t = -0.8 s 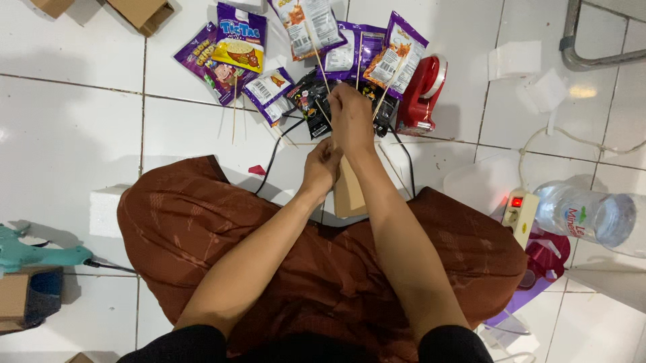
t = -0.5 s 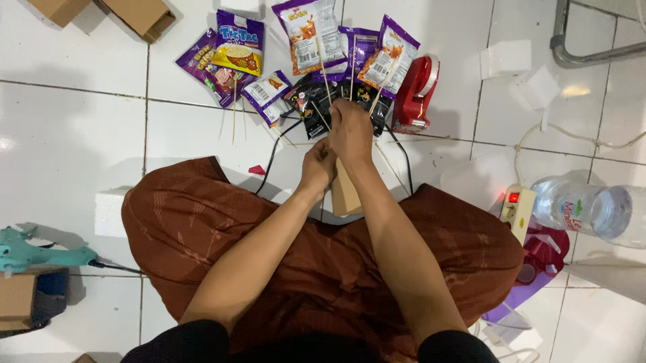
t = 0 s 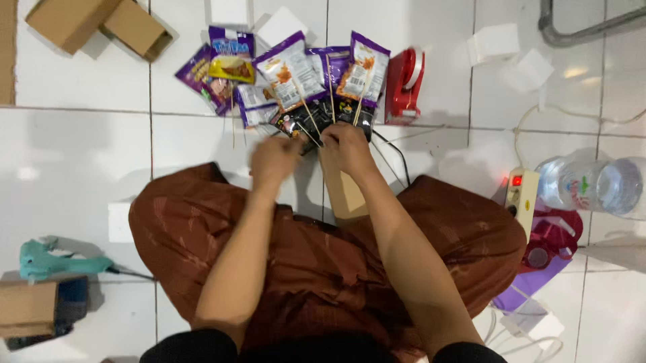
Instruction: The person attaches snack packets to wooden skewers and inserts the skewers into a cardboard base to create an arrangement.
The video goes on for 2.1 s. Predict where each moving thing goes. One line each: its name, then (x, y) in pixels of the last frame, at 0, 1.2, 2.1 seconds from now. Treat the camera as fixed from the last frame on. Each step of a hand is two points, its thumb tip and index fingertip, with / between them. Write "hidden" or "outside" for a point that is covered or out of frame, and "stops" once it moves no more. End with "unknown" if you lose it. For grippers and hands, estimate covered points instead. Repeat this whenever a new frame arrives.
purple and white snack packet on a skewer: (290, 73) (275, 89) (275, 87)
left hand: (307, 138)/(299, 152) (285, 80)/(264, 96) (286, 85)/(269, 95)
right hand: (324, 136)/(319, 138) (411, 100)/(410, 101) (402, 118)/(403, 120)

